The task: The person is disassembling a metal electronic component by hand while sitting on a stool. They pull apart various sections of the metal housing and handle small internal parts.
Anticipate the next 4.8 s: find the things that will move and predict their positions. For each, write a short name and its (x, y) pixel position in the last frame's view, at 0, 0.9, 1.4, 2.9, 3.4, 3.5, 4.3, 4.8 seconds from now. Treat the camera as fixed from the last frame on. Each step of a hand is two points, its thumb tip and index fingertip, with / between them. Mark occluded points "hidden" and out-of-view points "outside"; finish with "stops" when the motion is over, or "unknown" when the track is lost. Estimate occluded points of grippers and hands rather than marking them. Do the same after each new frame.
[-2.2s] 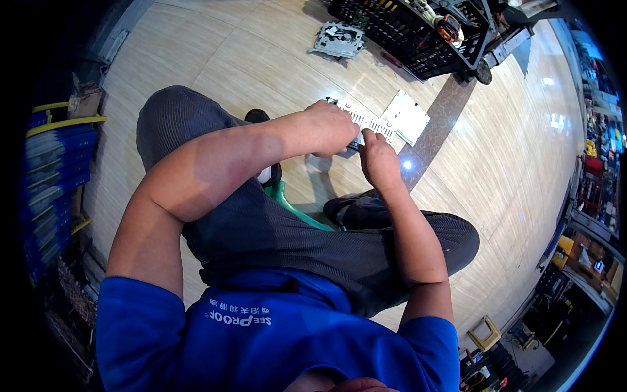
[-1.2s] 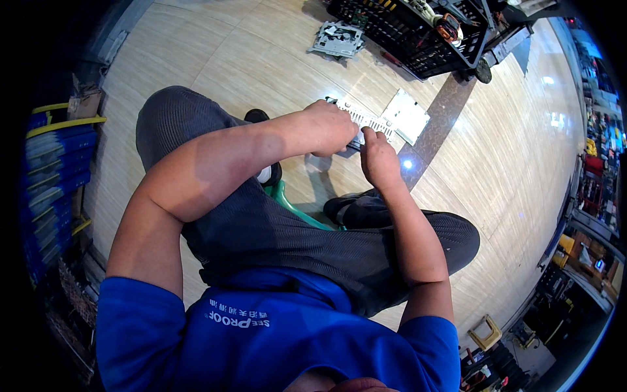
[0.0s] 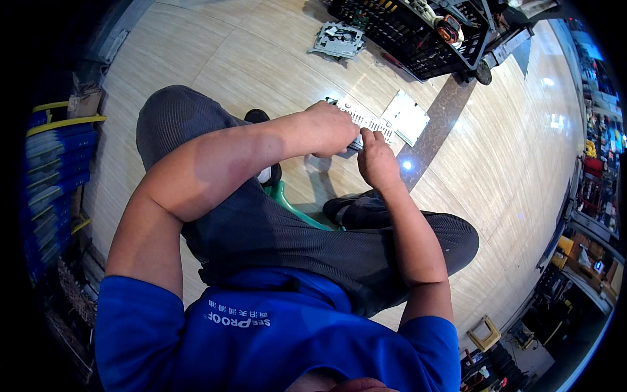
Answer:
right hand: (365, 148)/(365, 133) (369, 148)/(367, 137) (366, 148)/(367, 136) (358, 148)/(358, 146) (361, 147)/(362, 148) (362, 147)/(363, 147) (365, 147)/(364, 141) (365, 147)/(365, 142)

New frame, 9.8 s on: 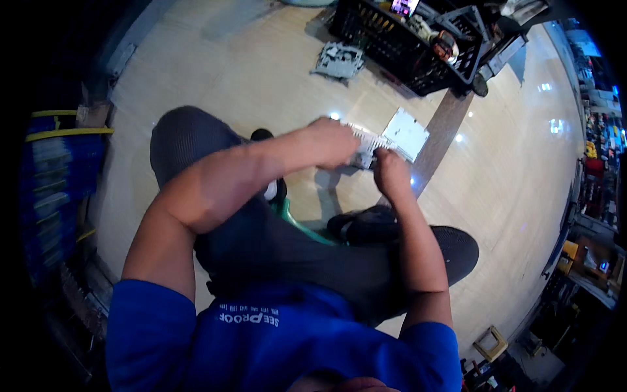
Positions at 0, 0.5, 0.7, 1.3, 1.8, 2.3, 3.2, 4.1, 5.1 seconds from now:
right hand: (379, 160)/(378, 157) (376, 166)/(376, 161) (375, 167)/(376, 162) (374, 166)/(373, 165) (369, 168)/(369, 166) (370, 168)/(369, 166) (369, 163)/(373, 162) stops

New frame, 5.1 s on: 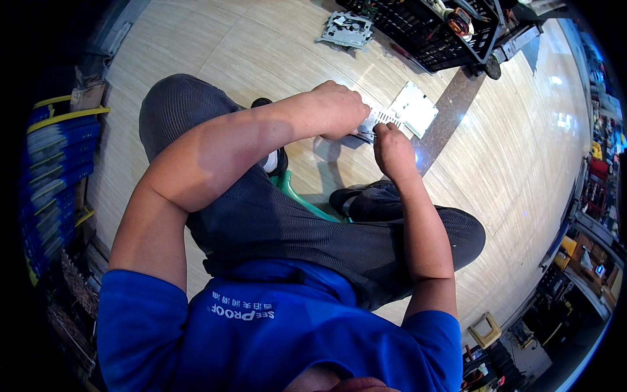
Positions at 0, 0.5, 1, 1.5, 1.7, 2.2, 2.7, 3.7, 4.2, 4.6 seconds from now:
left hand: (350, 132)/(353, 114) (349, 130)/(352, 116) (349, 130)/(352, 116) (350, 130)/(352, 116) (349, 130)/(352, 117) (348, 128)/(351, 114) (350, 116)/(353, 98) (352, 107)/(351, 90) (347, 105)/(355, 86) (348, 104)/(356, 82)
right hand: (380, 138)/(379, 135) (380, 135)/(383, 136) (376, 137)/(382, 137) (376, 136)/(386, 138) (377, 137)/(384, 139) (377, 137)/(384, 140) (415, 129)/(418, 130) (419, 132)/(419, 131) (416, 133)/(414, 132) (411, 132)/(410, 132)

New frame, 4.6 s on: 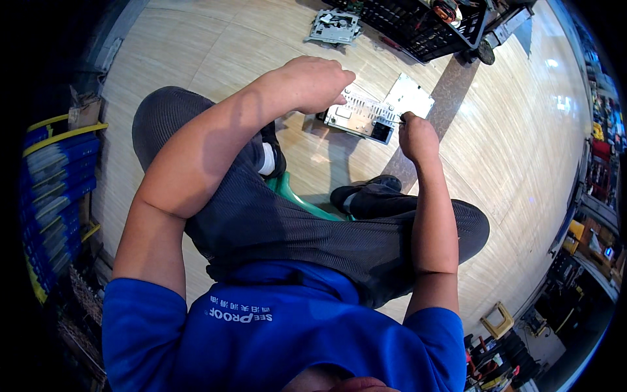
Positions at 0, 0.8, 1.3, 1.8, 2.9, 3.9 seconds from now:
left hand: (337, 100)/(344, 78) (344, 110)/(354, 89) (299, 377)/(414, 371) (289, 346)/outside (284, 345)/outside (366, 172)/(358, 158)

